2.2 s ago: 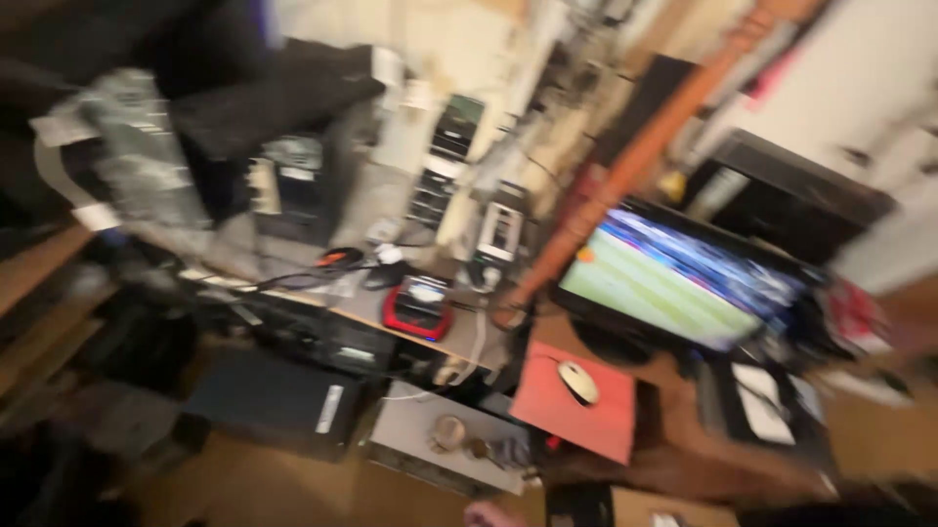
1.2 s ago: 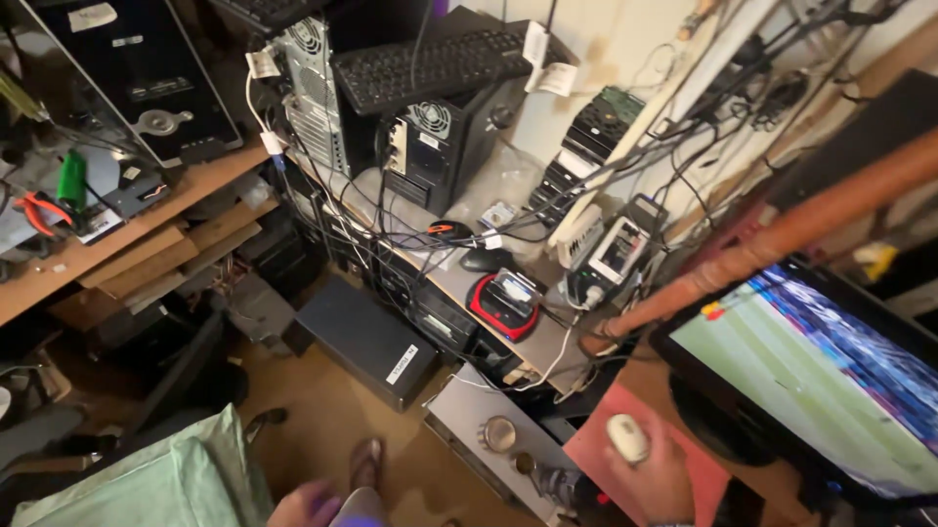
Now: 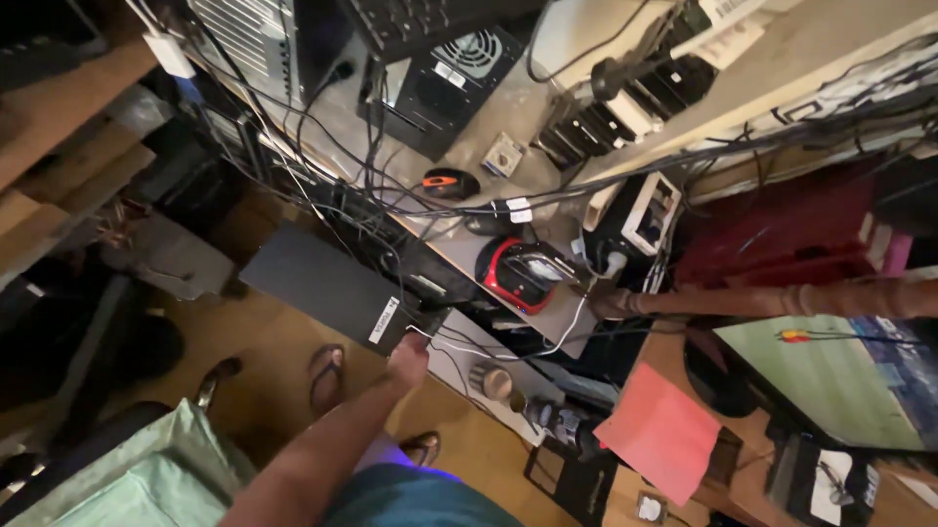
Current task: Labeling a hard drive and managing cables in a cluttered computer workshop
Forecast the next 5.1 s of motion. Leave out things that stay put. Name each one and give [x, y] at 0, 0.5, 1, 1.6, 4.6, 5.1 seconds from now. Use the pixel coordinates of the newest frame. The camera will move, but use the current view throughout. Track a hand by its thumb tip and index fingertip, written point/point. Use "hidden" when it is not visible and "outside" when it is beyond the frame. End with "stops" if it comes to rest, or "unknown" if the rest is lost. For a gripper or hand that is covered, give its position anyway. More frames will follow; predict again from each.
thin white cable: [506, 356] [511, 363] [508, 354] [529, 371] [555, 342] [555, 342]
thin black cable: hidden hidden hidden hidden [351, 308] [386, 382]
left hand: [423, 354]/[421, 350] [424, 358]/[427, 336] [429, 382]/[429, 374] [442, 442]/[442, 441] unknown

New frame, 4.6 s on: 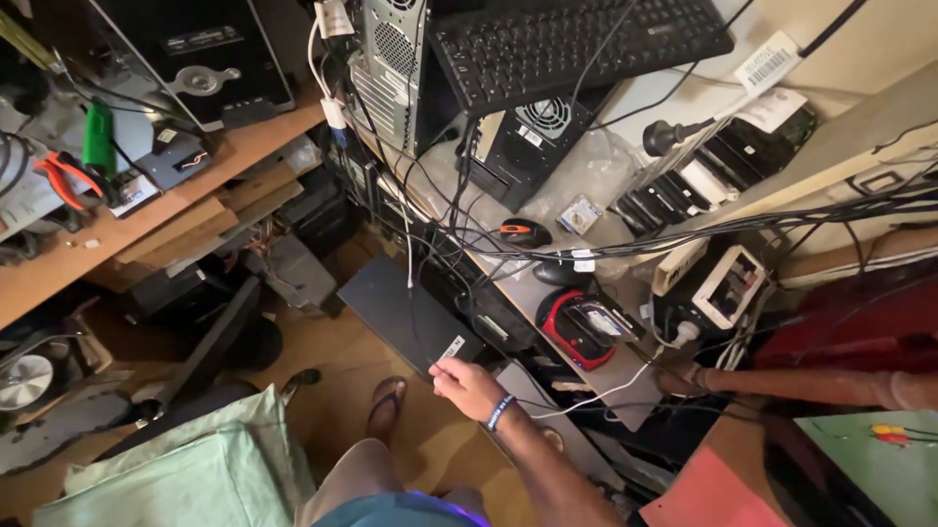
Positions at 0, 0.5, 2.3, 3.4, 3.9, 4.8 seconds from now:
white computer mouse: hidden hidden hidden [633, 24] outside outside
black keyboard: [579, 47] [579, 47] [579, 47] [579, 47] [551, 17] [564, 13]
thin black cable: [421, 344] [440, 420] hidden hidden hidden hidden
right hand: [438, 376]/[431, 371] [455, 429]/[445, 434] outside [650, 73]/[704, 85] [671, 24]/[678, 43] [517, 244]/[515, 229]

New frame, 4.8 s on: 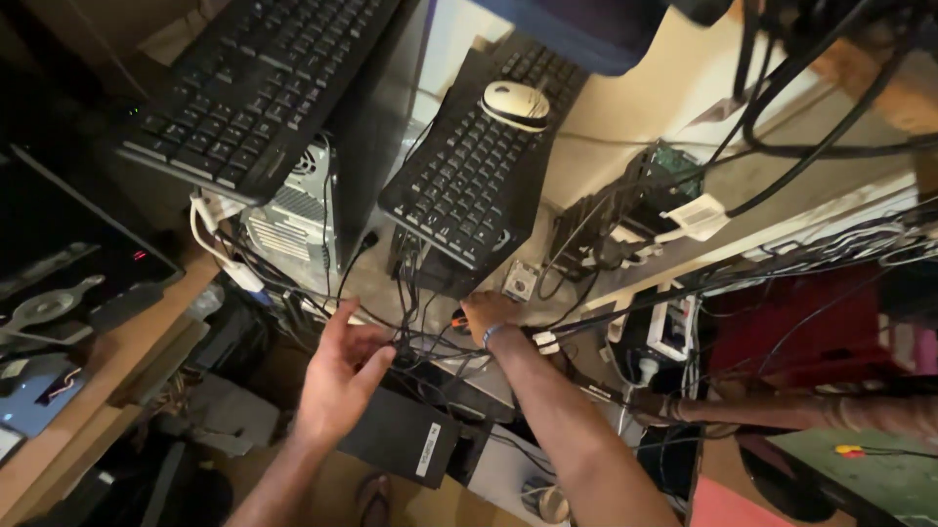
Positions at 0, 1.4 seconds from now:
black and orange mouse: [466, 319] [530, 397]
left hand: [388, 353]/[355, 301] [396, 361]/[396, 351]
right hand: [476, 322]/[469, 306] [535, 418]/[524, 367]

